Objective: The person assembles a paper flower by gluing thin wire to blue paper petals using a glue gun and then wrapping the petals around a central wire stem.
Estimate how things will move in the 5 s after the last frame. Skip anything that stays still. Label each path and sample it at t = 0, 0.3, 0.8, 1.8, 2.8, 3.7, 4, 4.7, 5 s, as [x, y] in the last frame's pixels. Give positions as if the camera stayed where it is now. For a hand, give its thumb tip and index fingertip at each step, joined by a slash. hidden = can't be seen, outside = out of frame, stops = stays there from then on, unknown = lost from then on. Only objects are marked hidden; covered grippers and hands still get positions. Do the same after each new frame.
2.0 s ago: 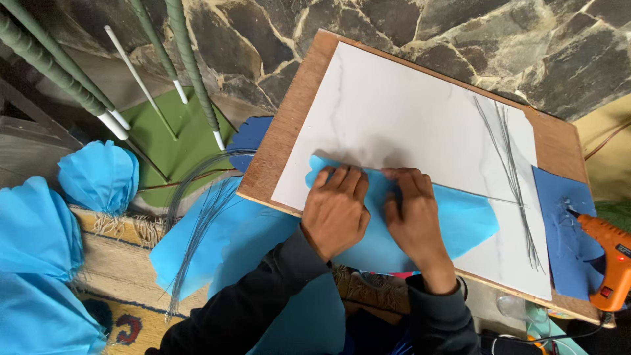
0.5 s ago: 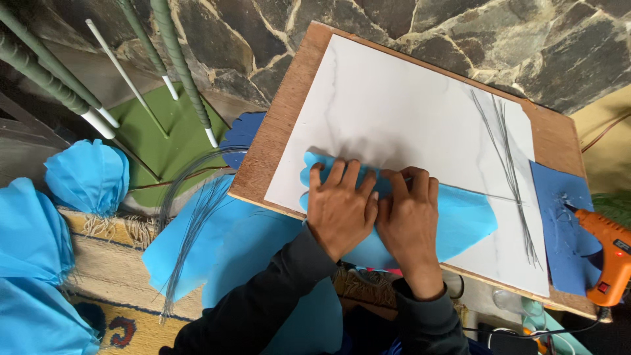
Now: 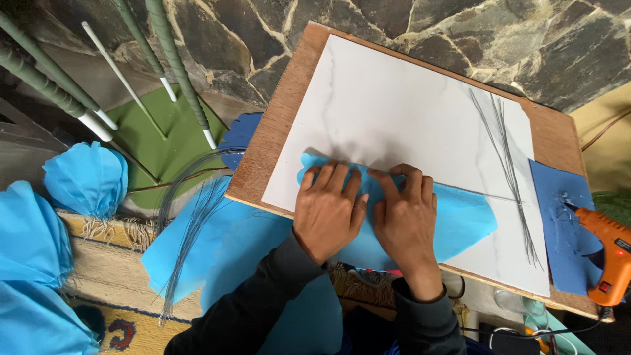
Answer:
light blue paper petal: [394, 217] [393, 218] [378, 213] [372, 214] [397, 219] [396, 220] [396, 221] [392, 221] [374, 225]
left hand: [366, 195]/[357, 174] [366, 196]/[356, 173] [341, 184]/[338, 167] [335, 185]/[334, 161] [360, 190]/[364, 173] [373, 192]/[379, 171] [376, 191]/[381, 176] [364, 209]/[379, 181] [346, 202]/[327, 193]
right hand: [388, 202]/[373, 176] [389, 204]/[373, 176] [391, 203]/[376, 177] [391, 202]/[380, 180] [388, 204]/[374, 177] [390, 204]/[386, 179] [392, 204]/[390, 182] [410, 214]/[407, 185] [493, 316]/[494, 289]

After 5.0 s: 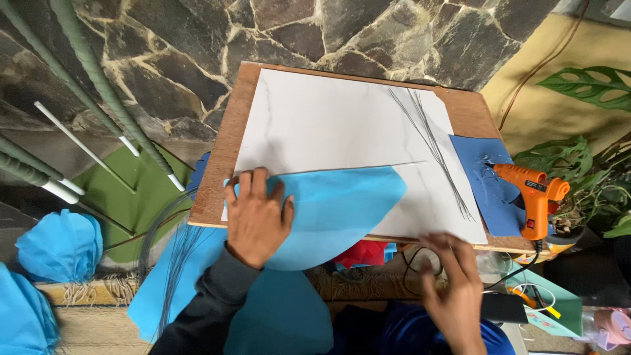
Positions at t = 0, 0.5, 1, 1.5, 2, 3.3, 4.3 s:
light blue paper petal: [320, 212] [334, 207] [330, 211] [371, 148] [300, 183] [304, 172] [289, 165]
single thin wire: hidden hidden hidden hidden hidden [441, 155] [405, 183]
left hand: [292, 198]/[275, 195] [325, 185]/[321, 168] [311, 190]/[314, 184] [301, 176]/[321, 163] [290, 148]/[308, 150] [370, 228]/[362, 190] [286, 162]/[273, 159]
right hand: [429, 261]/[422, 237] [403, 319]/[394, 299] [380, 324]/[377, 292] [407, 308]/[408, 273] [451, 262]/[443, 245] [467, 178]/[472, 181] [476, 251]/[469, 247]

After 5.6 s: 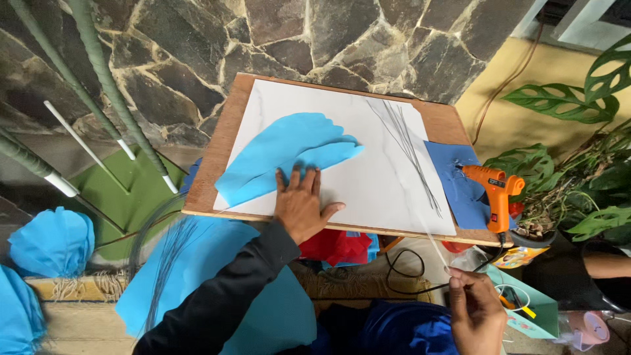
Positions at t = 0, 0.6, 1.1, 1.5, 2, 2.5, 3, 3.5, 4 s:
light blue paper petal: [286, 156] [297, 173] [297, 173] [297, 173] [334, 185] [329, 182] [331, 180] [338, 184] [335, 183]
single thin wire: [430, 237] [424, 174] [338, 238] [365, 211] [397, 181] [305, 156] [304, 160] [318, 165] [312, 163]
left hand: [342, 205]/[317, 170] [293, 217]/[307, 197] [297, 235]/[306, 241] [288, 210]/[289, 199] [327, 236]/[329, 193] [301, 192]/[294, 175] [303, 177]/[298, 158] stops
right hand: [456, 280]/[450, 274] [369, 211]/[371, 207] [424, 240]/[430, 222] [467, 290]/[448, 257] [432, 209]/[427, 206] [357, 179]/[352, 175] [355, 179]/[348, 174] [381, 192]/[373, 181] [386, 195]/[368, 184]

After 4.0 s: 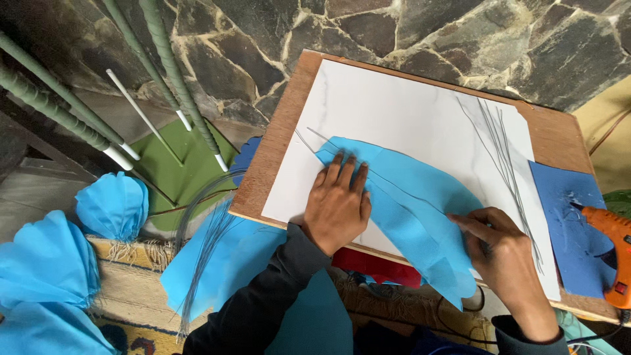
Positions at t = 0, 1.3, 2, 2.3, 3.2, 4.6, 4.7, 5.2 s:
single thin wire: [380, 177] [368, 171] [368, 171] [366, 170] [385, 181] [377, 174] stops
left hand: [368, 193]/[366, 164] [367, 193]/[360, 163] [366, 193]/[360, 164] [366, 193]/[361, 163] [368, 194]/[362, 164] [367, 196]/[373, 174] stops
right hand: [471, 233]/[449, 217] [458, 220]/[436, 205] [454, 219]/[433, 204] [455, 217]/[432, 204] [517, 224]/[503, 209] [440, 212]/[418, 197] stops

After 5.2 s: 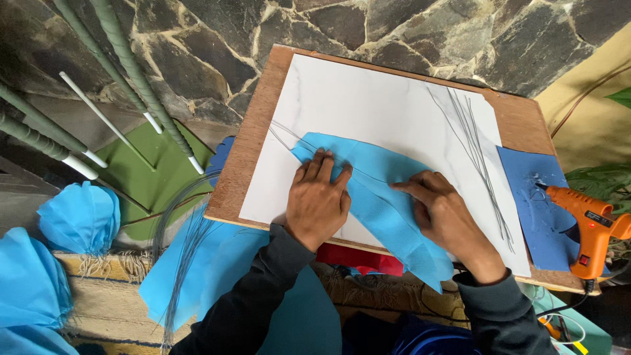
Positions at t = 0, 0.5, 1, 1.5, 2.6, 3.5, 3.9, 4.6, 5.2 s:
light blue paper petal: [380, 200] [381, 199] [399, 213] [399, 213] [399, 213] [399, 213] [399, 213] [385, 204] [378, 194]
single thin wire: [351, 169] [353, 168] [310, 166] [319, 188] [316, 209] [328, 193] [321, 192] [363, 176] [344, 167]
left hand: [344, 189]/[349, 169] [341, 189]/[344, 159] [352, 196]/[370, 196] [380, 238]/[396, 239] [382, 270]/[397, 255] [377, 244]/[387, 246] [360, 232]/[373, 233] [364, 211]/[342, 185] [354, 184]/[336, 157]
right hand: [415, 202]/[391, 188] [402, 189]/[403, 186] [423, 245]/[417, 250] [434, 283]/[426, 285] [433, 289]/[429, 295] [424, 300]/[410, 287] [431, 303]/[422, 285] [444, 218]/[439, 211] [415, 203]/[406, 194]

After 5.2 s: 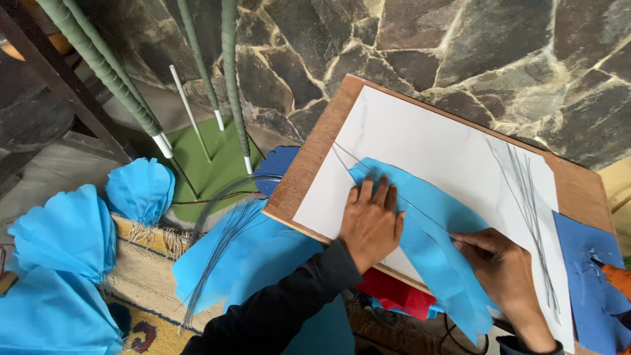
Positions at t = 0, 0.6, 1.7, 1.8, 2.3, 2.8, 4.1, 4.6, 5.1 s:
light blue paper petal: [426, 229] [425, 228] [437, 234] [439, 235] [441, 235] [441, 234] [440, 240] [449, 245] [449, 246]
orange glue gun: [620, 278] [620, 278] [620, 278] [620, 278] [620, 278] [620, 278] [620, 278] outside outside
left hand: [406, 214]/[392, 184] [404, 213]/[390, 183] [404, 214]/[391, 185] [404, 215]/[391, 185] [402, 215]/[401, 193] [399, 212]/[402, 195] [402, 223]/[409, 206] stops
right hand: [461, 247]/[453, 236] [456, 242]/[450, 231] [475, 246]/[469, 239] [478, 246]/[470, 238] [484, 243]/[479, 236] [491, 249]/[474, 239] [495, 270]/[477, 247] outside outside

